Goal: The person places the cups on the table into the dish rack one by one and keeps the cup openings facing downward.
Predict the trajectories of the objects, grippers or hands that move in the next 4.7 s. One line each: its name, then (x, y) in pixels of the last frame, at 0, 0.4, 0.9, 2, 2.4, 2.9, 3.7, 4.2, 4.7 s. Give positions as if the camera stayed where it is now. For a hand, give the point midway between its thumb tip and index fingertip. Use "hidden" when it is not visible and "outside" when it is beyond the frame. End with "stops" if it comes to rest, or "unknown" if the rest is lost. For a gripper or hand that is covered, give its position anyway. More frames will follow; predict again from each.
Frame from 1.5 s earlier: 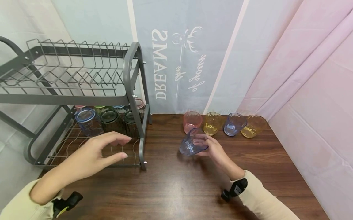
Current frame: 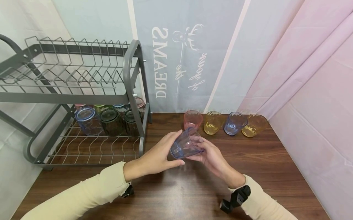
gray-blue translucent cup: (186, 145) (184, 145) (182, 144) (177, 143) (175, 142) (171, 147) (154, 153) (123, 150) (93, 141)
left hand: (186, 147) (186, 146) (184, 147) (178, 138) (176, 139) (177, 141) (160, 147) (128, 144) (95, 134)
right hand: (195, 142) (193, 144) (193, 142) (189, 146) (192, 147) (209, 135) (251, 122) (269, 118) (279, 115)

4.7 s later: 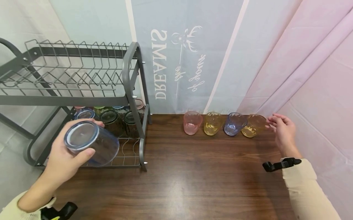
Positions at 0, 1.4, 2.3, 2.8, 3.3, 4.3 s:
gray-blue translucent cup: (93, 142) (55, 121) (62, 123) (65, 123) stops
left hand: (95, 135) (54, 114) (59, 116) (59, 117) stops
right hand: (278, 115) (267, 122) stops

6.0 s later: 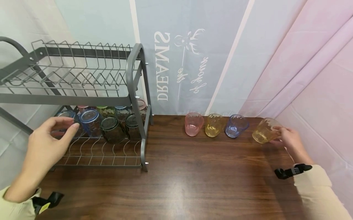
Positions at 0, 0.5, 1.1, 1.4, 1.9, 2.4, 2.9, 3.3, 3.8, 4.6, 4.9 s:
amber translucent cup: (266, 131) (265, 129) (250, 131) (241, 134) (223, 141) (207, 147) (201, 149) (199, 149) (199, 150) (193, 155) (191, 153)
left hand: (73, 122) (88, 129) (118, 134) (138, 139) (170, 145) (191, 146) (201, 150) (199, 150) (199, 152) (198, 149) (198, 148)
right hand: (279, 130) (280, 128) (264, 125) (253, 126) (233, 132) (217, 139) (207, 143) (206, 144) (207, 146) (195, 156) (198, 158)

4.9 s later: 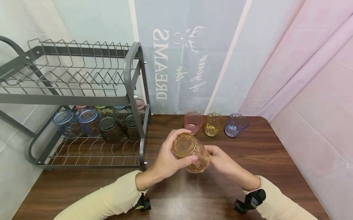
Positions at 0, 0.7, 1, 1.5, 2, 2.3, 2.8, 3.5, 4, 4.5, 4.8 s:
amber translucent cup: (191, 152) (173, 155) (154, 151) (121, 149) (114, 137) (117, 137) (125, 142) (129, 144) (129, 143) stops
left hand: (198, 146) (179, 152) (159, 148) (125, 143) (115, 130) (120, 131) (129, 136) (133, 140) (131, 138) (132, 138) (130, 134)
right hand: (197, 157) (219, 139) (232, 130) (256, 121) (260, 121) (258, 121) (256, 119) (247, 120) (246, 123) stops

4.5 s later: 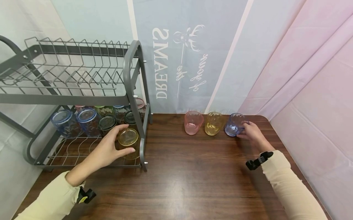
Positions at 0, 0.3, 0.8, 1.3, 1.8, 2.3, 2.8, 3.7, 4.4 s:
blue translucent cup: (234, 125) (235, 125) (237, 125) (240, 126) (239, 129) (229, 132) (218, 136) (199, 148) (194, 149)
left hand: (132, 138) (130, 134) (120, 128) (120, 133) (133, 138) (157, 148) (178, 147) (202, 151) (196, 151)
right hand: (247, 124) (247, 124) (249, 124) (253, 125) (248, 128) (239, 128) (227, 131) (205, 147) (202, 150)

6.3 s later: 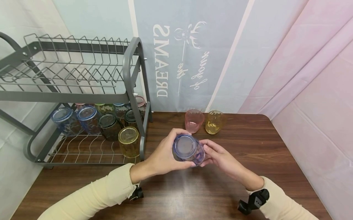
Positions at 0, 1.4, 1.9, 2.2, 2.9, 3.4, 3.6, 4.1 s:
blue translucent cup: (188, 150) (155, 152) (125, 148) (110, 145) (98, 141) (101, 142) (101, 143) (103, 145)
left hand: (194, 150) (162, 149) (129, 143) (114, 141) (99, 136) (102, 138) (102, 139) (104, 142)
right hand: (202, 147) (223, 124) (236, 116) (232, 117) (228, 118) (228, 118) (226, 118) (225, 120)

